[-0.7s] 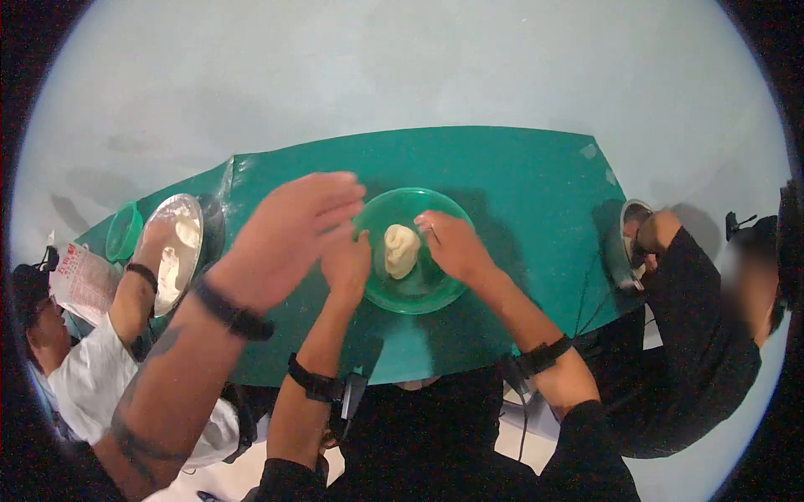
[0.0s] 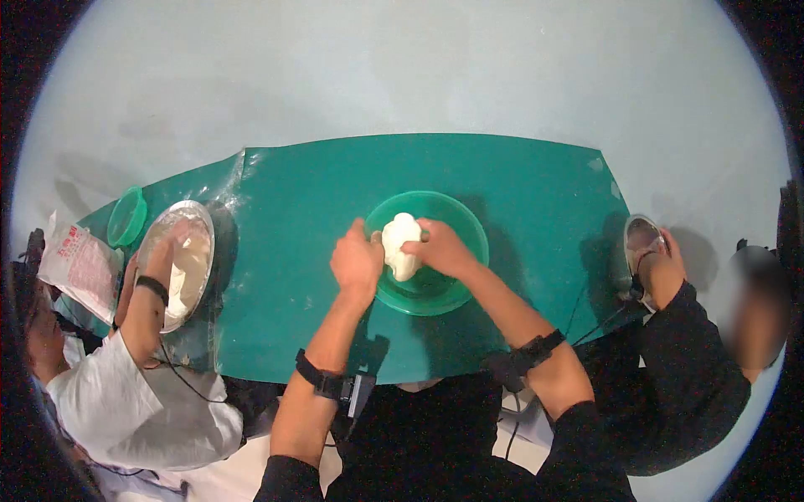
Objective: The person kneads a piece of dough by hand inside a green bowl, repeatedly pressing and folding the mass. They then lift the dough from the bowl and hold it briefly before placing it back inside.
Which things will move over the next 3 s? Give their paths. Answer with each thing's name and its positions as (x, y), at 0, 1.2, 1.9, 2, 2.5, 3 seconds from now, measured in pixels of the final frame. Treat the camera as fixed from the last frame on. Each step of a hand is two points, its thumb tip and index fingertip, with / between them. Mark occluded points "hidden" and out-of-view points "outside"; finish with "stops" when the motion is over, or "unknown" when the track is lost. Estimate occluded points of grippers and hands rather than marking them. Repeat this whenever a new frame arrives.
white dough ball: (401, 246) (431, 261) (412, 260) (414, 257) (412, 268) hidden
right hand: (399, 246)/(402, 231) (438, 267)/(436, 238) (389, 227)/(404, 232) (389, 224)/(404, 227) (401, 258)/(405, 245) (384, 261)/(395, 251)

